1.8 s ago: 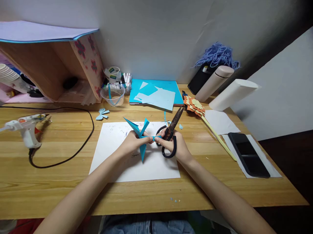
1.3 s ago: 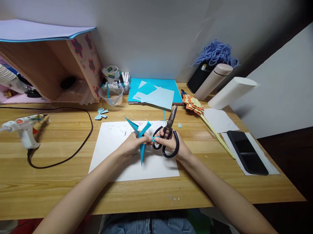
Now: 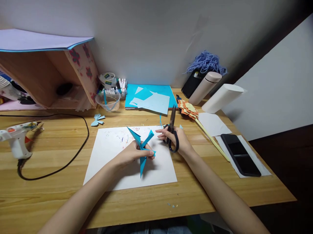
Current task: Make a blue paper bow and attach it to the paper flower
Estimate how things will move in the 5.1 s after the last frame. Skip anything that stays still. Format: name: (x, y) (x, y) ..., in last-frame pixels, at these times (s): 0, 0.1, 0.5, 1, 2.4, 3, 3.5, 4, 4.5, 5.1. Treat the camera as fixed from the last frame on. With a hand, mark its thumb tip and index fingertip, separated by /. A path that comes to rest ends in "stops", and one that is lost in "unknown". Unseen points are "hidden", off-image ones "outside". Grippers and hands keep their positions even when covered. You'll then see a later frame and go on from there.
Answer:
blue folded paper bow: (143, 148) (144, 150) (146, 151) (142, 144) (141, 142) (124, 130) (126, 132) (126, 133) (126, 132) (119, 127)
black-handled scissors: (171, 131) (167, 132) (169, 132) (165, 135) (158, 163) (157, 145) (153, 148) (152, 148) (151, 148) (157, 146)
left hand: (155, 153)/(153, 156) (156, 159)/(154, 161) (157, 150)/(159, 153) (153, 144)/(153, 149) (149, 142)/(148, 146) (132, 126)/(133, 128) (138, 130)/(137, 134) (137, 131)/(136, 135) (137, 130)/(136, 134) (131, 125)/(132, 127)
right hand: (160, 130)/(163, 132) (156, 136)/(159, 136) (157, 140)/(164, 137) (154, 144)/(160, 140) (157, 151)/(155, 155) (160, 142)/(151, 155) (149, 149)/(150, 158) (150, 151)/(152, 159) (150, 154)/(154, 158) (162, 144)/(157, 158)

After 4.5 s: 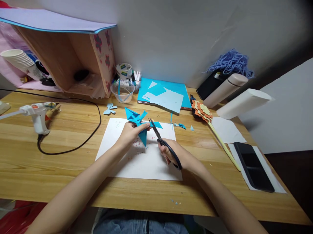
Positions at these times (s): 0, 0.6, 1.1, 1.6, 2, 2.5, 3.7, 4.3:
blue folded paper bow: (139, 124) (133, 118) (155, 155) (157, 137) (155, 137) (137, 120) (144, 124) (143, 124)
black-handled scissors: (163, 143) (169, 141) (179, 132) (187, 130) (182, 132) (172, 141) (166, 143) (164, 143)
left hand: (151, 123)/(149, 127) (145, 117)/(145, 119) (157, 145)/(161, 141) (152, 122)/(159, 135) (162, 134)/(162, 140) (144, 116)/(143, 121) (152, 124)/(150, 129) (150, 123)/(149, 128)
right hand: (162, 148)/(163, 154) (177, 140)/(167, 154) (166, 141)/(168, 140) (171, 132)/(178, 132) (165, 135)/(172, 134) (180, 135)/(164, 154) (170, 144)/(165, 155) (166, 147)/(166, 152)

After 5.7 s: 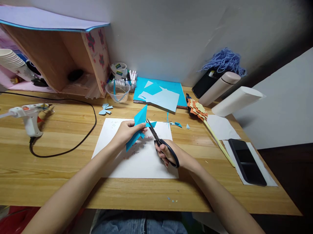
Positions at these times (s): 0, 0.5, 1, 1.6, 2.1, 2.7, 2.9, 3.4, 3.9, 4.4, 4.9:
blue folded paper bow: (139, 124) (136, 122) (150, 134) (149, 136) (145, 135) (145, 137) (147, 139) (146, 139) (155, 144) (155, 142) (150, 146)
black-handled scissors: (160, 142) (163, 145) (176, 130) (176, 130) (184, 126) (182, 125) (177, 125) stops
left hand: (147, 124)/(145, 129) (144, 120)/(143, 126) (157, 135)/(155, 141) (157, 138)/(155, 142) (155, 133)/(153, 136) (155, 134)/(155, 138) (153, 131)/(157, 138) (151, 136)/(157, 139) (161, 143)/(164, 149) (156, 138)/(156, 143) (151, 141)/(151, 145)
right hand: (162, 147)/(161, 152) (172, 143)/(164, 157) (161, 137)/(170, 135) (158, 138)/(169, 136) (169, 130)/(178, 129) (173, 126)/(176, 127) (170, 129)/(174, 132) (176, 129)/(179, 127) (160, 134)/(157, 133) (165, 134)/(158, 126) (162, 150)/(156, 147)

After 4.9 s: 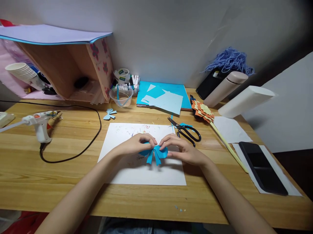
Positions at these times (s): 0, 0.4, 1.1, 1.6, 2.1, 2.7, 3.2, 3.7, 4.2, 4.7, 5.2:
blue folded paper bow: (155, 151) (155, 142) (155, 138) (155, 137) (156, 139) (157, 138) (158, 138) (158, 137) (159, 139) (158, 139) (156, 140)
left hand: (155, 146)/(156, 150) (145, 129)/(140, 126) (160, 137)/(157, 144) (161, 139)/(160, 143) (163, 140)/(162, 146) (163, 140)/(162, 143) (164, 142)/(164, 138) (163, 141)/(163, 138) (165, 143)/(162, 143) stops
right hand: (167, 156)/(161, 152) (164, 149)/(166, 149) (164, 147)/(165, 147) (164, 144)/(163, 153) (162, 144)/(163, 152) (163, 142)/(166, 142) (165, 140)/(166, 142) (166, 141)/(165, 141) (165, 142)/(165, 143) (165, 141)/(171, 142) (165, 145)/(164, 139)

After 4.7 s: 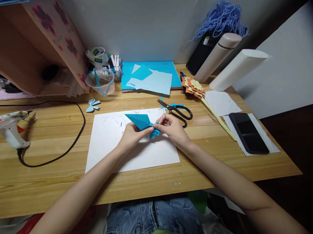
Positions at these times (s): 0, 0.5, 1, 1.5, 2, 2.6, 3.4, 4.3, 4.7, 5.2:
left hand: (155, 128)/(152, 129) (154, 128)/(152, 127) (153, 125)/(150, 130) (153, 126)/(152, 129) (153, 126)/(152, 130) (152, 125)/(150, 130) (151, 125)/(145, 131) (148, 125)/(142, 129) (149, 125)/(144, 128) (150, 126)/(147, 125)
right hand: (153, 125)/(160, 125) (153, 129)/(153, 123) (153, 126)/(154, 127) (153, 128)/(153, 128) (154, 128)/(154, 129) (152, 127)/(153, 128) (154, 128)/(157, 127) (153, 122)/(155, 128) (153, 123)/(155, 128) (155, 122)/(155, 122)

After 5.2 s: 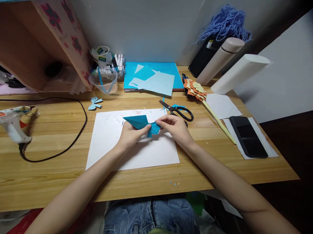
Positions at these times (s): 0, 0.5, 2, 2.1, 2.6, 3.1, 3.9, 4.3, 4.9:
blue folded paper bow: (145, 124) (149, 141) (147, 144) (147, 144) (148, 143) (147, 145) (142, 126) stops
left hand: (152, 125)/(148, 125) (147, 137)/(152, 138) (147, 136)/(151, 136) (147, 136)/(152, 136) (147, 136)/(149, 139) (149, 137)/(149, 141) (155, 129)/(154, 130) (154, 127)/(148, 131) (155, 127)/(150, 130)
right hand: (156, 122)/(157, 122) (163, 127)/(161, 127) (163, 131)/(163, 136) (162, 131)/(164, 137) (161, 131)/(161, 131) (163, 131)/(166, 139) (158, 122)/(158, 123) (156, 124)/(157, 123) (157, 120)/(157, 123)

